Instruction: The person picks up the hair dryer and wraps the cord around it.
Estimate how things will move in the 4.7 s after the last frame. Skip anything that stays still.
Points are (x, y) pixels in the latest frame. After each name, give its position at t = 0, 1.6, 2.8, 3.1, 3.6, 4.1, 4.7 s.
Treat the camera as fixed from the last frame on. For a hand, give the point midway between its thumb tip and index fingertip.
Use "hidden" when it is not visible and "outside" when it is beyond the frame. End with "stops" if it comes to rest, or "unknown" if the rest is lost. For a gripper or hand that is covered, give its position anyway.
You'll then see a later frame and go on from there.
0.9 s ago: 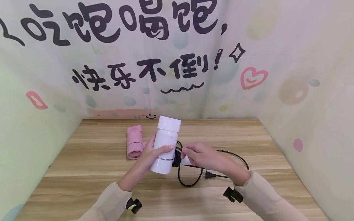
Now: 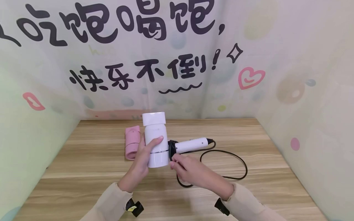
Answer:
white hair dryer: (163, 144) (168, 151) (171, 152) (168, 150) (179, 142) (204, 132) (222, 132)
left hand: (158, 134) (166, 142) (170, 141) (168, 139) (164, 136) (165, 148) (164, 150)

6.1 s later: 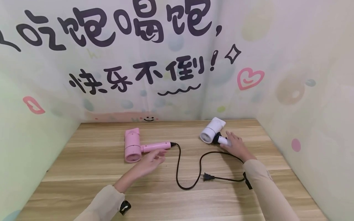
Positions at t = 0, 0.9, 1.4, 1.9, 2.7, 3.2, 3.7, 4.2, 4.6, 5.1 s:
pink hair dryer: (138, 147) (138, 147) (138, 147) (138, 147) (138, 147) (138, 145) (139, 140) (145, 141) (149, 143) (151, 145)
left hand: (165, 154) (153, 144) (142, 138) (132, 136) (133, 144) (131, 139) (134, 134) (141, 135) (145, 136) (147, 138)
right hand: (223, 138) (204, 141) (194, 151) (190, 157) (188, 160) (189, 159) (193, 151) (200, 137) (201, 145) (208, 150)

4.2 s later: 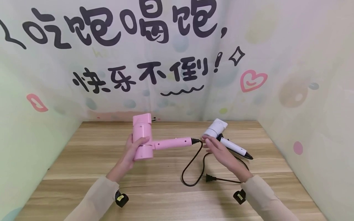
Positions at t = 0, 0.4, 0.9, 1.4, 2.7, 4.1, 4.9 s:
pink hair dryer: (148, 141) (153, 144) (154, 145) (157, 151) (166, 148) stops
left hand: (144, 135) (149, 136) (150, 138) (152, 141) (162, 141) stops
right hand: (203, 138) (204, 146) (211, 151) (213, 162) (196, 147) (175, 158) (173, 157)

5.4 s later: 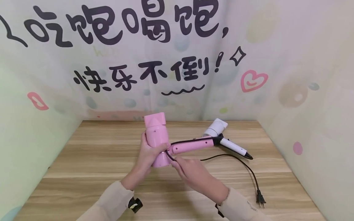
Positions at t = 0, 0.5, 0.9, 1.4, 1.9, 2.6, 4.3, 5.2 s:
pink hair dryer: (164, 144) (170, 151) (173, 156) (174, 158) (172, 153) (163, 146) (172, 152) (174, 159)
left hand: (160, 137) (166, 141) (170, 145) (172, 145) (169, 141) (159, 135) (168, 139) (173, 145)
right hand: (173, 164) (184, 161) (187, 156) (187, 150) (187, 157) (178, 169) unknown

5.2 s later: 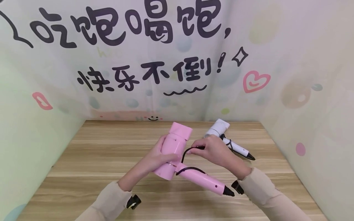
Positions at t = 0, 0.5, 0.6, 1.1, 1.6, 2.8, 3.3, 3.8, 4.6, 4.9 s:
pink hair dryer: (176, 159) (178, 157) (177, 155) (170, 145) (171, 142) (168, 138) (169, 142) (170, 146) (172, 150) (172, 151)
left hand: (175, 145) (176, 143) (175, 141) (168, 133) (166, 130) (163, 127) (165, 131) (166, 132) (170, 138) (170, 138)
right hand: (190, 154) (189, 153) (189, 154) (192, 158) (183, 169) (176, 162) (177, 151) (193, 149) (195, 151) (193, 153)

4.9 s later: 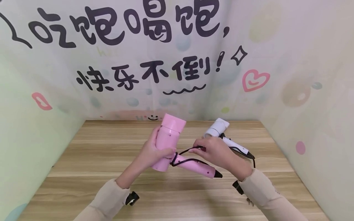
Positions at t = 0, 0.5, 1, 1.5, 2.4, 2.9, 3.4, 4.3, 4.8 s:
pink hair dryer: (171, 150) (171, 147) (170, 145) (165, 141) (170, 147) (170, 147) (170, 147) (178, 160) (177, 158)
left hand: (170, 137) (169, 136) (166, 134) (161, 130) (166, 134) (165, 133) (166, 134) (177, 144) (175, 140)
right hand: (192, 152) (184, 159) (178, 162) (177, 166) (185, 160) unknown

